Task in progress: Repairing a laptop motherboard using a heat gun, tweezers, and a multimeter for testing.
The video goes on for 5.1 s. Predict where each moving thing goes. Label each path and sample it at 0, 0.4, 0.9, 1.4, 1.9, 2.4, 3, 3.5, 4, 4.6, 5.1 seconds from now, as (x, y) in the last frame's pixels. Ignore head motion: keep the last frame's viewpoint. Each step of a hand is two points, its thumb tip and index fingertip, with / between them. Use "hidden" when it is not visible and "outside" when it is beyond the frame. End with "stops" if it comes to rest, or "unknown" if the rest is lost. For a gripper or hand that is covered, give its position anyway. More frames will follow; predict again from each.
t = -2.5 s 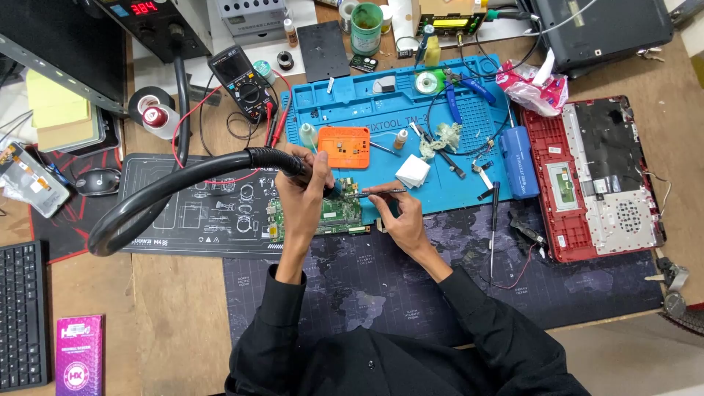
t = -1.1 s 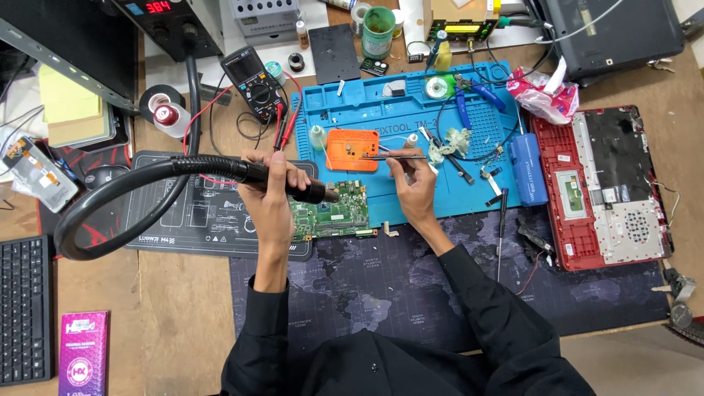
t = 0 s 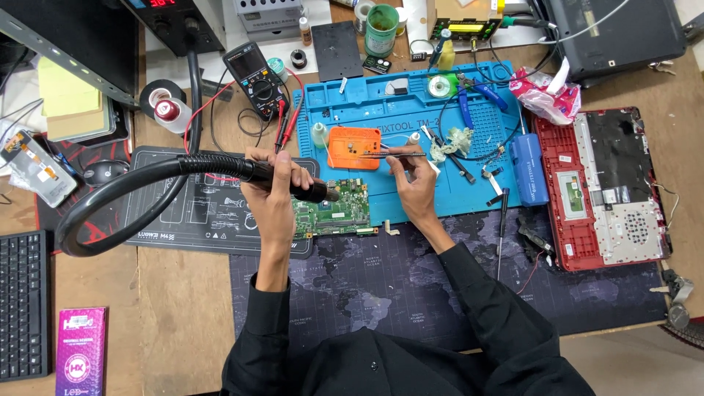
black heat gun with hose: (280, 179) (282, 179) (282, 179) (282, 179) (281, 180) (281, 180) (312, 173) (314, 172) stops
metal tweezers: (394, 155) (395, 156) (395, 155) (394, 155) (393, 156) (392, 157) (396, 193) stops
left hand: (285, 149)/(280, 167) (288, 150)/(283, 167) (285, 151)/(280, 167) (287, 151)/(281, 167) (285, 150)/(280, 166) (285, 151)/(280, 168) (334, 154)/(327, 169) (337, 153)/(331, 169) stops
right hand: (390, 155)/(387, 151) (391, 155)/(389, 153) (390, 154)/(389, 152) (390, 155)/(388, 152) (388, 156)/(386, 152) (389, 156)/(386, 152) (387, 193)/(385, 187) (384, 197)/(381, 192) stops

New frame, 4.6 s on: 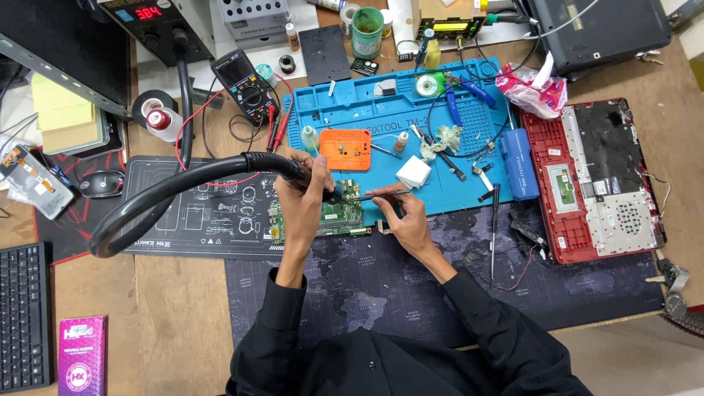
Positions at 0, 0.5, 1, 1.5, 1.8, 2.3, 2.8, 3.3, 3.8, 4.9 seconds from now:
black heat gun with hose: (301, 175) (305, 177) (299, 176) (300, 176) (299, 175) (304, 175) (297, 175) (284, 178) stops
metal tweezers: (383, 196) (383, 196) (383, 195) (383, 195) (383, 197) (382, 197) (384, 194) (388, 155) (383, 155) (382, 157)
left hand: (323, 156)/(318, 172) (326, 159)/(320, 175) (321, 156)/(315, 173) (322, 156)/(317, 173) (321, 156)/(315, 173) (327, 157)/(321, 172) (318, 154)/(312, 170) (292, 151)/(285, 168) stops
right hand: (373, 196)/(370, 191) (374, 197)/(370, 192) (375, 197)/(371, 192) (375, 197)/(371, 192) (374, 199)/(370, 194) (372, 199)/(369, 195) (377, 195)/(373, 191) (384, 154)/(381, 152) stops

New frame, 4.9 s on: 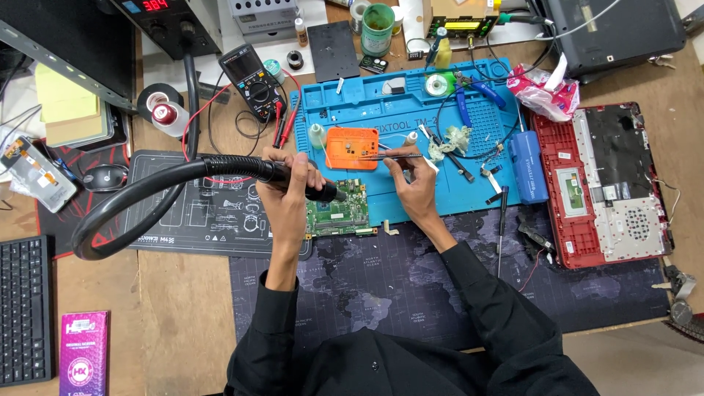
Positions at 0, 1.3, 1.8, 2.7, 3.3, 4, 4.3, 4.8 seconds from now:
metal tweezers: (392, 157) (391, 157) (391, 158) (391, 158) (391, 158) (396, 164) (394, 187) (388, 197)
left hand: (304, 152)/(297, 169) (302, 154)/(295, 170) (303, 153)/(295, 170) (303, 154)/(294, 171) (302, 154)/(295, 172) (308, 156)/(299, 173) (322, 155)/(315, 171) (329, 157)/(323, 172)
right hand: (388, 157)/(386, 154) (388, 157)/(385, 154) (388, 159)/(385, 155) (387, 158)/(385, 155) (387, 158)/(385, 155) (392, 164)/(388, 160) (385, 188)/(383, 183) (379, 199)/(376, 193)

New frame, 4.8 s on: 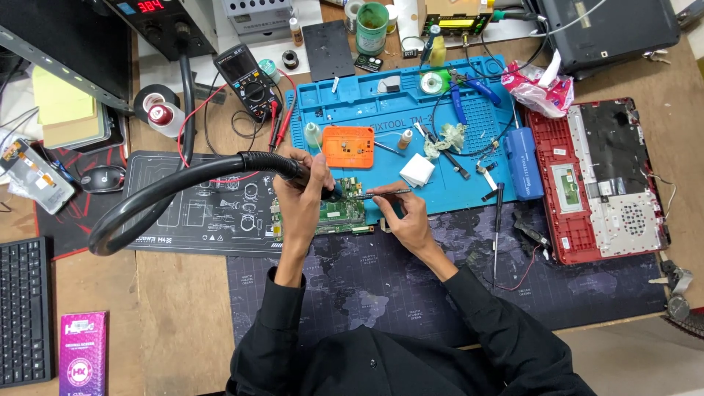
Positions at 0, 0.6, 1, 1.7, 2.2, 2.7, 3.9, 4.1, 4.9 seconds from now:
black heat gun with hose: (300, 174) (303, 176) (301, 175) (308, 178) (308, 177) (303, 176) (275, 176) (267, 177) (265, 179)
metal tweezers: (383, 195) (382, 196) (382, 196) (382, 197) (382, 196) (381, 197) (399, 164) (391, 156) (384, 155)
left hand: (323, 155)/(317, 171) (324, 156)/(317, 173) (322, 154)/(317, 171) (327, 158)/(322, 173) (329, 159)/(324, 174) (324, 158)/(317, 174) (279, 149)/(275, 164) (271, 149)/(265, 163) (267, 151)/(262, 167)
right hand: (374, 197)/(371, 192) (375, 197)/(371, 192) (374, 198)/(370, 194) (372, 197)/(368, 193) (374, 197)/(370, 193) (372, 197)/(369, 193) (391, 165)/(386, 162) (386, 155)/(380, 151) (379, 157)/(376, 153)

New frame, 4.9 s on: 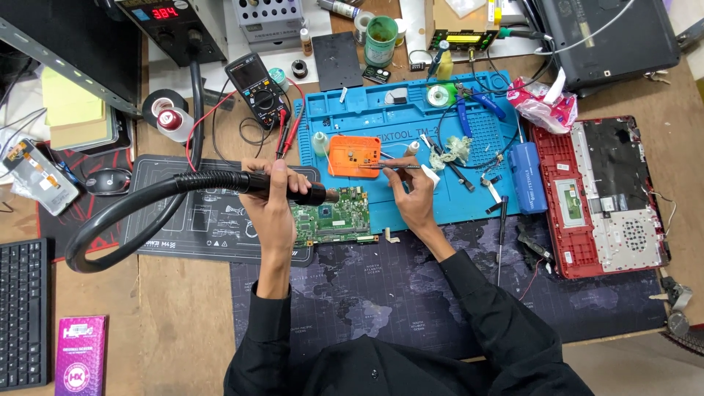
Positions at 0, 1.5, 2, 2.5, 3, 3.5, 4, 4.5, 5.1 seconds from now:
black heat gun with hose: (276, 188) (277, 190) (278, 190) (278, 189) (278, 190) (278, 190) (274, 191) (264, 190) (254, 193)
metal tweezers: (392, 166) (391, 167) (391, 167) (391, 167) (391, 168) (391, 169) (390, 169) (406, 188) (404, 204)
left hand: (279, 160)/(273, 176) (280, 162)/(276, 179) (282, 161)/(277, 178) (283, 161)/(278, 177) (282, 161)/(277, 178) (280, 163)/(275, 180) (277, 162)/(272, 178) (229, 177)/(245, 176) (257, 206)/(233, 183)
right hand: (387, 167)/(383, 164) (389, 167)/(385, 165) (385, 168)/(383, 165) (386, 168)/(383, 165) (387, 168)/(384, 165) (387, 169)/(383, 167) (386, 169)/(383, 167) (401, 195)/(400, 190) (280, 236)/(267, 229)

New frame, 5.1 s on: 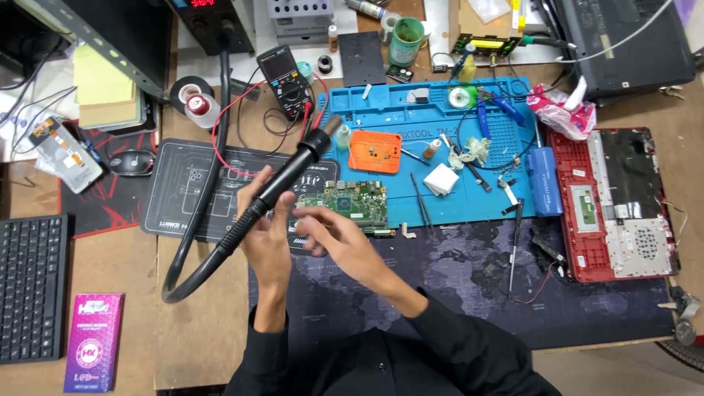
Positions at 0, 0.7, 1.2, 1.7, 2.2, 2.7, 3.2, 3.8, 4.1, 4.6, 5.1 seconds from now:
black heat gun with hose: (287, 176) (238, 189) (172, 163) (74, 106) (132, 40) (130, 17) outside outside (150, 8) (157, 12) (157, 12)
left hand: (290, 189)/(267, 165) (237, 233)/(213, 207) (190, 203)/(160, 197) (103, 172)/(82, 168) (145, 96)/(155, 108) (151, 68)/(166, 83) (154, 45)/(173, 61) (163, 44)/(182, 58) (171, 67)/(156, 59) (210, 116)/(186, 102) (283, 164)/(289, 154)
right hand: (306, 221)/(293, 214) (251, 198)/(243, 197) (210, 277)/(193, 253) (236, 275)/(222, 260) (221, 255)/(222, 239) (236, 237)/(212, 222) (227, 238)/(215, 220) (225, 236)/(218, 222) (232, 241)/(220, 226) (237, 244)/(229, 234) (347, 207)/(333, 201)

